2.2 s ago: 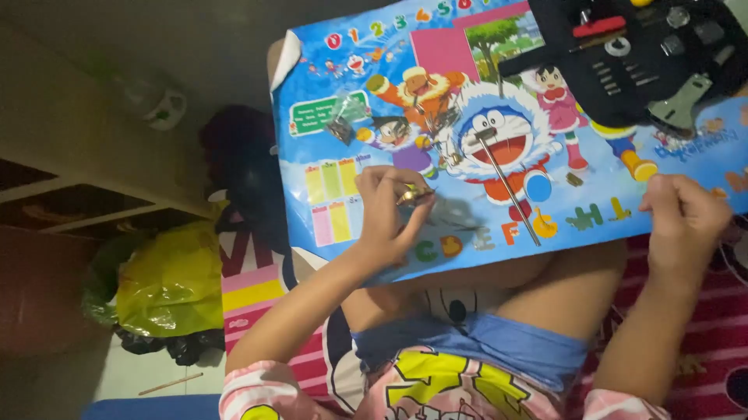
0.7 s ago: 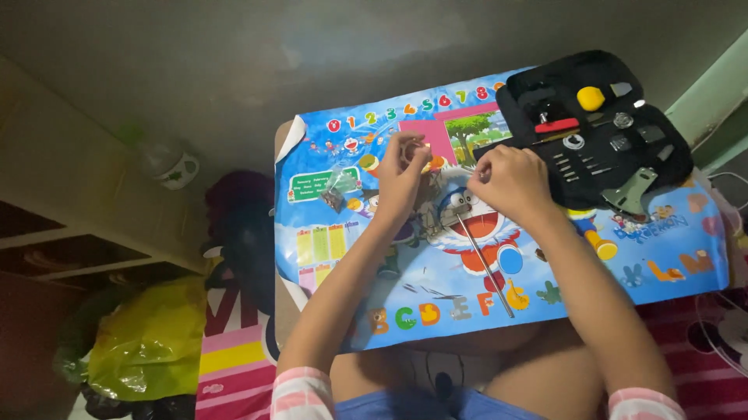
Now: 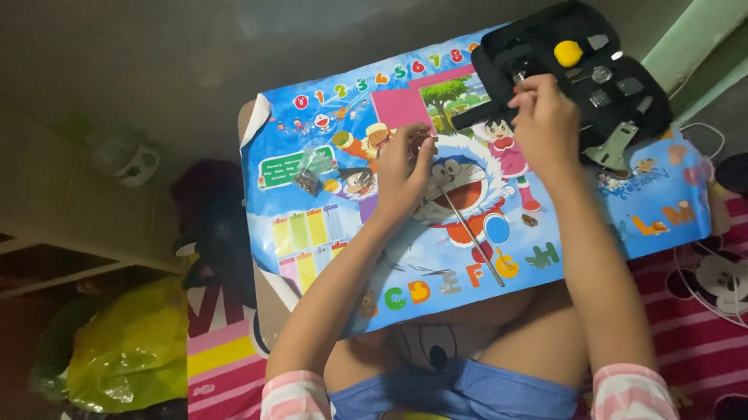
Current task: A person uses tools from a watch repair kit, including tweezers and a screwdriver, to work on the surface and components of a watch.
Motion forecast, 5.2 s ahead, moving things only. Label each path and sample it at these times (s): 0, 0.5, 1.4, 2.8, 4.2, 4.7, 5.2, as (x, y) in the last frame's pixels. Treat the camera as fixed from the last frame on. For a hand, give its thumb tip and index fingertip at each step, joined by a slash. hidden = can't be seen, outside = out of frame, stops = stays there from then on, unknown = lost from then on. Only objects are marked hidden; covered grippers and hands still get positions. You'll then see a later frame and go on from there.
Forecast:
small gold metal wristwatch: (417, 140) (410, 141) (404, 139) (405, 139) (403, 135) stops
thin metal precision screwdriver: hidden (444, 144) (430, 157) (431, 155) (431, 151) (434, 151) (445, 135)
left hand: (429, 138)/(430, 130) (412, 133)/(417, 127) (397, 129)/(407, 130) (396, 130)/(404, 130) (413, 127)/(411, 128) (420, 124)/(403, 128) (423, 125)/(410, 128)
right hand: (524, 97)/(519, 91) (443, 153)/(436, 149) (431, 164)/(426, 163) (433, 161)/(423, 159) (430, 161)/(424, 155) (436, 157)/(433, 154) (448, 146)/(447, 140)

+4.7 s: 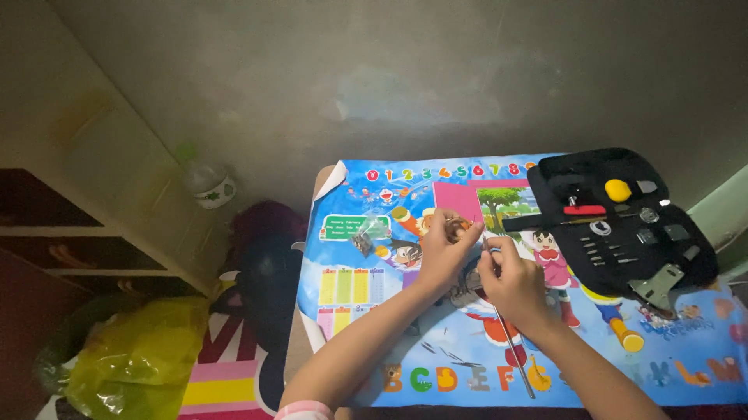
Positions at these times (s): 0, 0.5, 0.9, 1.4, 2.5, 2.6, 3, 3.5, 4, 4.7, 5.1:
small gold metal wristwatch: (457, 228) (460, 227) (464, 228) (470, 229) (463, 228) (464, 227) (470, 233) stops
thin metal precision screwdriver: (487, 249) (501, 238) (493, 241) (486, 245) (489, 248) (488, 247) (492, 245) (497, 244) (492, 247) stops
left hand: (480, 222)/(463, 222) (483, 225)/(470, 224) (480, 223)/(468, 228) (470, 216)/(468, 232) (461, 222)/(460, 224) (461, 223)/(462, 223) stops
right hand: (488, 255)/(486, 252) (501, 247)/(502, 242) (493, 253)/(498, 247) (488, 254)/(489, 251) (497, 254)/(499, 251) stops

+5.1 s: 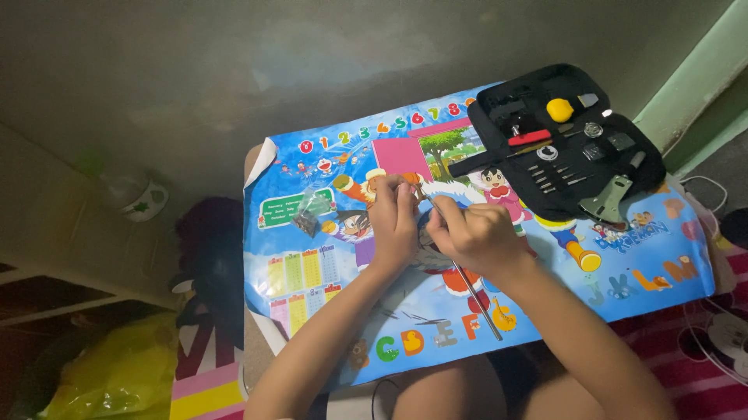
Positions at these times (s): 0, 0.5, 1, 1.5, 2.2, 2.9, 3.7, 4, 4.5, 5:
right hand: (438, 208)/(442, 203) (438, 212)/(437, 215) (438, 208)/(428, 218) (432, 211)/(420, 217) (433, 208)/(425, 217) (435, 208)/(426, 217) stops

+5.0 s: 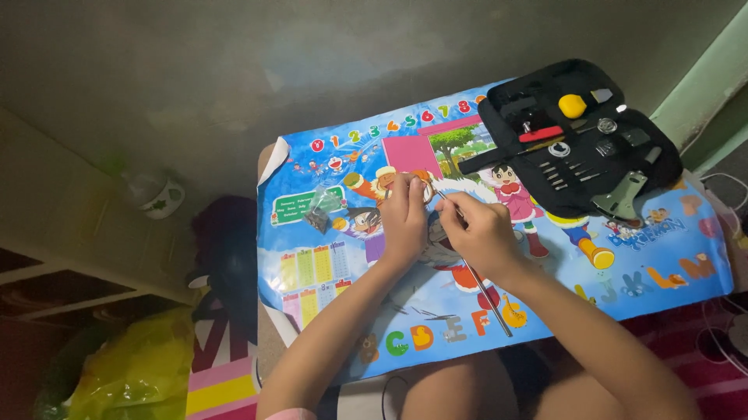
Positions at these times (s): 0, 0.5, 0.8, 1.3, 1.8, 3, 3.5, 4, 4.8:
small gold metal wristwatch: (422, 189) (421, 189) (422, 189) (422, 188) (448, 202) (452, 206) (452, 208) (451, 206) (439, 197)
thin metal precision screwdriver: (444, 197) (443, 197) (443, 197) (445, 196) (500, 163) (499, 166) (503, 160) (498, 159) (508, 157)
left hand: (414, 180)/(423, 189) (414, 182)/(424, 192) (414, 181)/(423, 192) (416, 181)/(425, 191) (445, 192)/(441, 193) (447, 197)/(443, 197) (449, 199)/(446, 198) (446, 197)/(445, 200) (438, 190)/(439, 192)
right hand: (446, 202)/(440, 214) (446, 202)/(437, 210) (445, 203)/(437, 209) (451, 201)/(444, 214) (460, 187)/(482, 188) (480, 192)/(494, 198) (468, 187)/(489, 190) (460, 187)/(481, 187) (487, 177)/(498, 179)

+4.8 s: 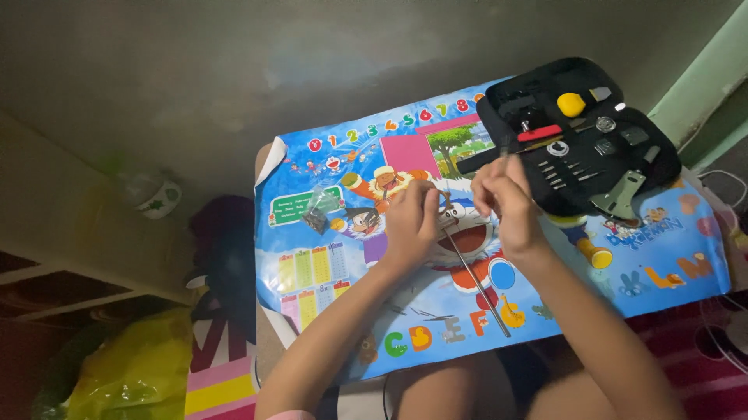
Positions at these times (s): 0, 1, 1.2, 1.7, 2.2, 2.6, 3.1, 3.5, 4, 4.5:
small gold metal wristwatch: (436, 198) (421, 193) (421, 191) (417, 193) (418, 194) (418, 194) (421, 194) (419, 196) (416, 202) (430, 204)
thin metal precision screwdriver: (505, 159) (445, 200) (447, 196) (441, 201) (442, 200) (442, 200) (445, 194) (445, 187) (442, 189) (444, 195)
left hand: (435, 192)/(436, 193) (416, 184)/(424, 190) (415, 183)/(423, 190) (412, 185)/(416, 188) (411, 186)/(418, 190) (412, 187)/(419, 190) (415, 186)/(421, 190) (414, 190)/(420, 200) (434, 195)/(420, 205) (434, 196)/(423, 220)
right hand: (484, 179)/(496, 181) (450, 202)/(462, 226) (453, 200)/(465, 224) (441, 203)/(460, 227) (445, 201)/(461, 228) (443, 199)/(459, 228) (446, 198)/(464, 221) (448, 193)/(461, 214) (447, 197)/(456, 209) (446, 201)/(456, 212)

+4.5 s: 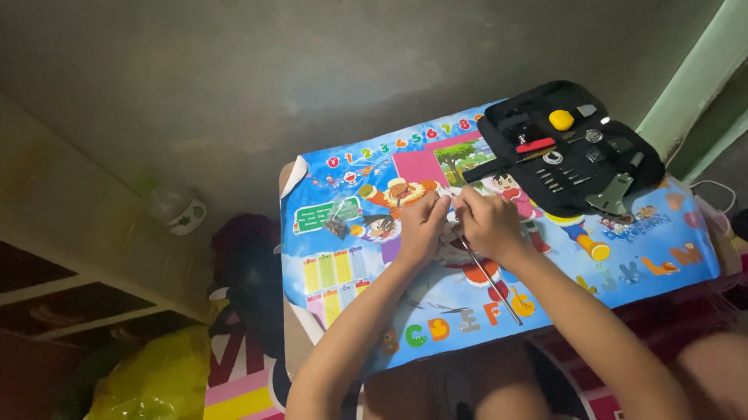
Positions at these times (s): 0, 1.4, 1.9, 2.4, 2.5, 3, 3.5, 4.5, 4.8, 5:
small gold metal wristwatch: (445, 204) (430, 198) (427, 196) (426, 194) (428, 195) (430, 194) (435, 195) (450, 204) stops
thin metal precision screwdriver: (457, 197) (451, 207) (449, 210) (450, 209) (451, 210) (469, 206) (459, 202) (472, 203) (475, 194) (477, 188)
left hand: (448, 197)/(439, 219) (428, 186)/(429, 203) (436, 188)/(434, 207) (418, 184)/(424, 193) (423, 186)/(424, 194) (436, 188)/(431, 191) (442, 190)/(435, 188) (465, 197)/(454, 195) (464, 197)/(456, 199) (461, 200)/(454, 203)
right hand: (459, 202)/(468, 212) (452, 205)/(468, 225) (450, 209)/(466, 228) (448, 210)/(467, 228) (450, 210)/(469, 229) (462, 200)/(482, 222) (457, 202)/(478, 221) (477, 195)/(486, 213) (478, 192)/(485, 213) (485, 179)/(491, 200)

